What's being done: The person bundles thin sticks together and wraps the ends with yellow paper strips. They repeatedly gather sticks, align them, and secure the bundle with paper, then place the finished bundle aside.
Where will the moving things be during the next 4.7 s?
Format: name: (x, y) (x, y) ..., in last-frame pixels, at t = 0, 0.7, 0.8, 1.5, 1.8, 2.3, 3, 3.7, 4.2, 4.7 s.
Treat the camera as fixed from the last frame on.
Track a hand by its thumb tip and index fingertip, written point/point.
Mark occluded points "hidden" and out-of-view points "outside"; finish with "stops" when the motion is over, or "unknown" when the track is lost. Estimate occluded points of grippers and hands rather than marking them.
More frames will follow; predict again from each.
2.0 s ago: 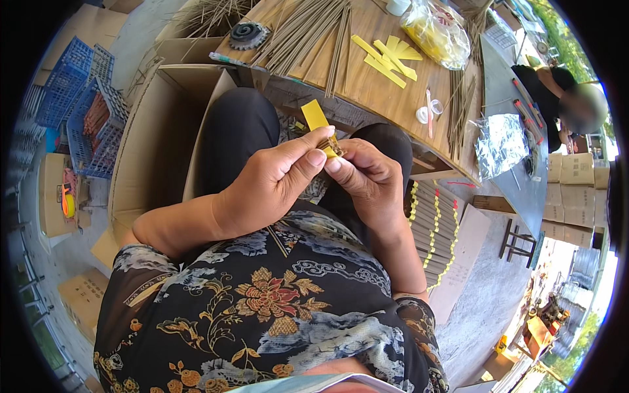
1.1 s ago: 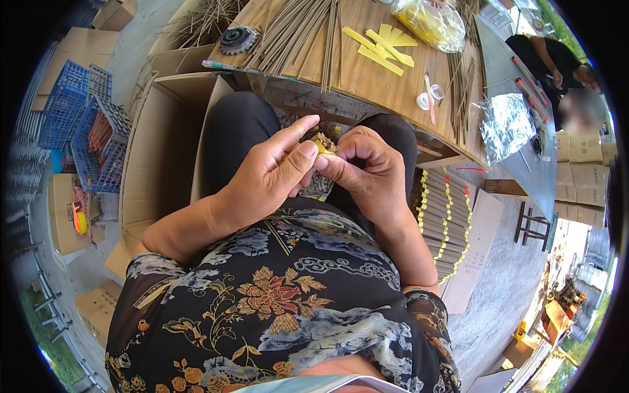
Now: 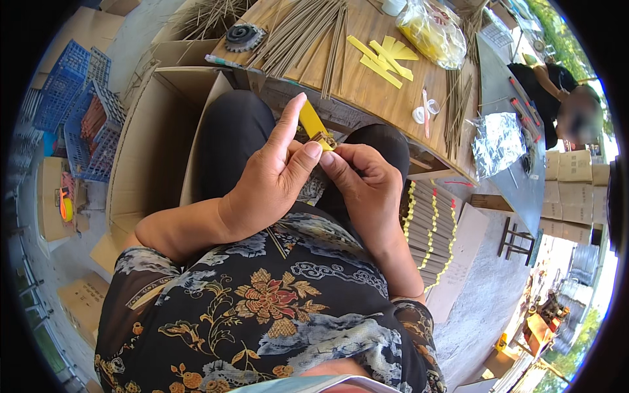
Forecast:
bundle of thin brown sticks: (325, 142) (340, 169) (343, 171) (317, 209) (307, 206) (300, 193) (317, 149) (334, 185) (333, 205) (344, 236)
yellow paper strip: (313, 126) (321, 148) (324, 151) (337, 179) (344, 201) (316, 204) (312, 160) (331, 193) (328, 212) (336, 246)
left hand: (316, 149)/(299, 101) (329, 165)/(319, 118) (333, 168)/(321, 123) (338, 187)/(338, 147) (330, 180)/(335, 148) (323, 157)/(340, 157) (325, 147)/(320, 112) (328, 199)/(331, 171) (330, 193)/(331, 188) (367, 224)/(341, 218)
right hand: (324, 161)/(332, 157) (333, 187)/(326, 164) (336, 189)/(329, 166) (346, 203)/(343, 189) (352, 203)/(337, 186) (336, 206)/(327, 186) (336, 246)/(364, 199) (336, 211)/(343, 206) (335, 237)/(359, 216) (375, 281)/(394, 238)

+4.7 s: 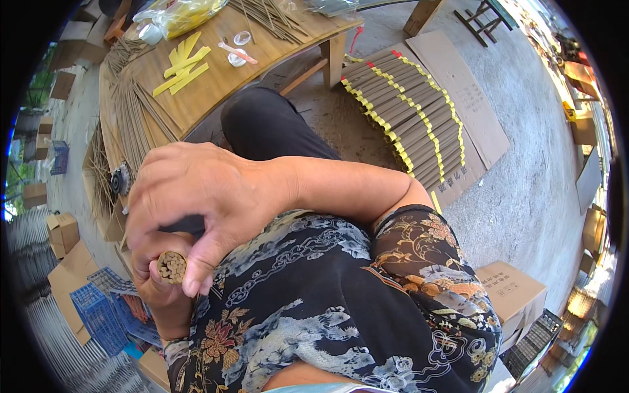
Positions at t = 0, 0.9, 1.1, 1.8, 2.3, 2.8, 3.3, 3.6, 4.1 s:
bundle of thin brown sticks: (172, 267) (157, 197) (141, 173) (154, 155) (151, 152) (147, 155) (136, 171) (135, 179) (130, 186)
yellow paper strip: (172, 279) (158, 159) (129, 137) (150, 120) (148, 118) (128, 121) (112, 136) (109, 144) (104, 159)
flat glue spatula: (238, 53) (238, 53) (232, 52) (253, 53) (245, 51) (249, 43) (169, 93) (153, 124) (136, 137)
left hand: (141, 266)/(182, 247) (132, 164)/(169, 141) (111, 143)/(139, 127) (130, 122)/(159, 114) (131, 123)/(154, 111) (112, 129)/(136, 114) (98, 146)/(115, 126) (96, 153)/(114, 131) (97, 162)/(102, 142)
right hand: (188, 287)/(167, 247) (167, 180)/(145, 139) (221, 50)/(237, 42) (264, 47)/(264, 49) (250, 43)/(253, 45) (262, 38)/(266, 38) (186, 77)/(184, 82) (167, 104)/(165, 109) (153, 116)/(149, 122)

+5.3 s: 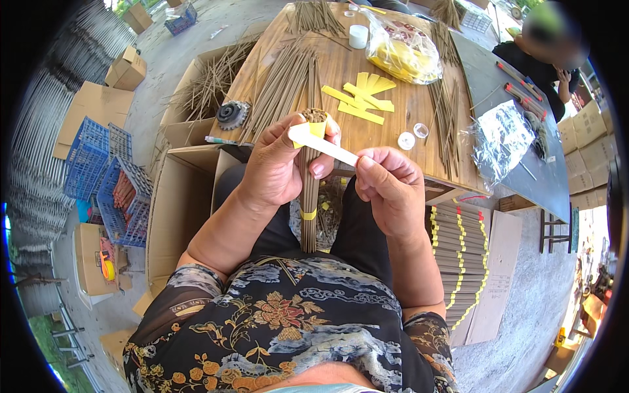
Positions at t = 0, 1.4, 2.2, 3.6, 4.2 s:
bundle of thin brown sticks: (310, 187) (320, 187) (306, 222) (287, 179) (295, 173)
yellow paper strip: (311, 133) (348, 141) (317, 188) (271, 132) (286, 114)
flat glue spatula: (325, 146) (409, 140) stops
left hand: (291, 124)/(321, 121) (342, 135)/(351, 133) (289, 174)/(351, 178) (288, 130)/(302, 125) (311, 117)/(309, 97)
right hand: (367, 161)/(357, 160) (349, 178)/(374, 118) (326, 197)/(319, 158) (280, 196)/(292, 188) (286, 176)/(309, 181)

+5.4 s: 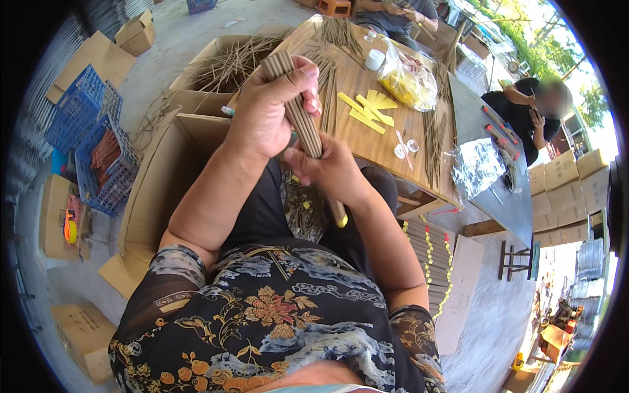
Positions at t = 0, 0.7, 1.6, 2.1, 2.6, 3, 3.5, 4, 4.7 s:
bundle of thin brown sticks: (309, 138) (301, 149) (315, 142) (319, 117) (318, 113) (321, 101) (261, 197) (279, 221) (293, 189)
yellow paper strip: (341, 221) (339, 238) (336, 231) hidden hidden hidden (205, 247) hidden hidden
left hand: (309, 64)/(313, 69) (286, 49)/(292, 56) (254, 45)/(310, 35) (355, 104)/(353, 99) (362, 108)/(359, 93) (343, 109)/(339, 52) (335, 180)/(333, 170) (321, 183)/(322, 197) (319, 156)/(321, 177)
right hand: (287, 154)/(296, 155) (285, 159)/(296, 164) (297, 143)/(299, 142) (306, 148)/(311, 130) (296, 153)/(306, 124) (342, 138)/(379, 96) (328, 162)/(329, 130) (322, 174)/(322, 171) (327, 158)/(323, 154)

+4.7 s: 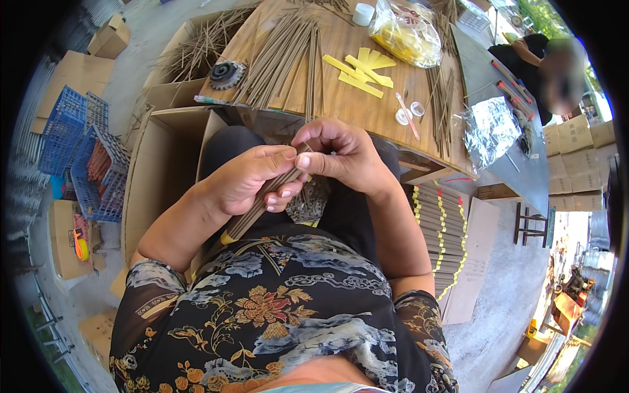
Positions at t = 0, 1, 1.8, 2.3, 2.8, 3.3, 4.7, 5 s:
bundle of thin brown sticks: (267, 195) (240, 173) (281, 161) (284, 170) (283, 174) (285, 179) (289, 186) (291, 187)
yellow paper strip: (361, 85) (340, 123) (299, 180) (285, 169) (285, 168) (287, 164) (295, 174) (299, 175)
left hand: (295, 149)/(301, 174) (269, 125)/(275, 145) (286, 160)/(298, 168) (285, 171)/(301, 169) (272, 167)/(300, 171) (279, 161)/(295, 184) (283, 171)/(290, 142) (286, 170)/(296, 147)
right hand: (304, 152)/(301, 144) (347, 129)/(346, 120) (298, 167)/(294, 175) (293, 173)/(299, 185) (292, 171)/(302, 188) (292, 176)/(302, 190) (295, 188)/(316, 188) (300, 191)/(316, 194)

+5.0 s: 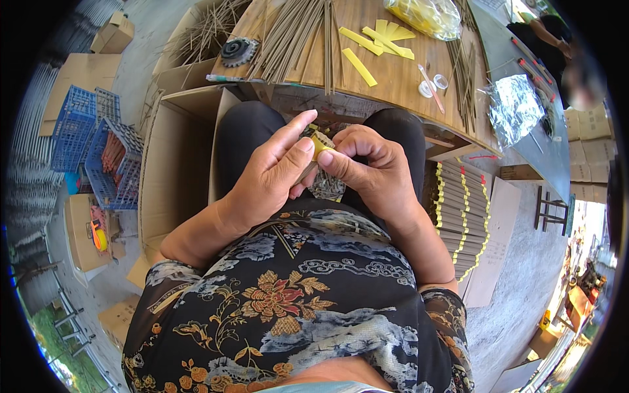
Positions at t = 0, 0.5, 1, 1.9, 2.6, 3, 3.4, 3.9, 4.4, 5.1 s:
bundle of thin brown sticks: (313, 159) (318, 150) (321, 137) (349, 179) (320, 209) (325, 214) (323, 172) (308, 187) (309, 194) (329, 195)
yellow paper strip: (321, 144) (323, 142) (312, 123) (328, 157) (343, 200) (350, 218) (339, 164) (331, 160) (336, 168) (368, 156)
left hand: (307, 140)/(316, 117) (312, 140)/(316, 114) (313, 143)/(293, 100) (348, 177)/(338, 128) (334, 181)/(351, 146) (354, 186)/(372, 157) (330, 157)/(329, 131) (319, 151)/(335, 153) (323, 153)/(346, 163) (371, 157)/(371, 175)
right hand: (323, 162)/(340, 165) (323, 161)/(343, 159) (327, 151)/(329, 156) (352, 187)/(345, 178) (351, 202)/(346, 192) (358, 213)/(350, 204) (331, 193)/(351, 168) (332, 178)/(351, 168) (339, 181)/(351, 151) (367, 185)/(379, 143)

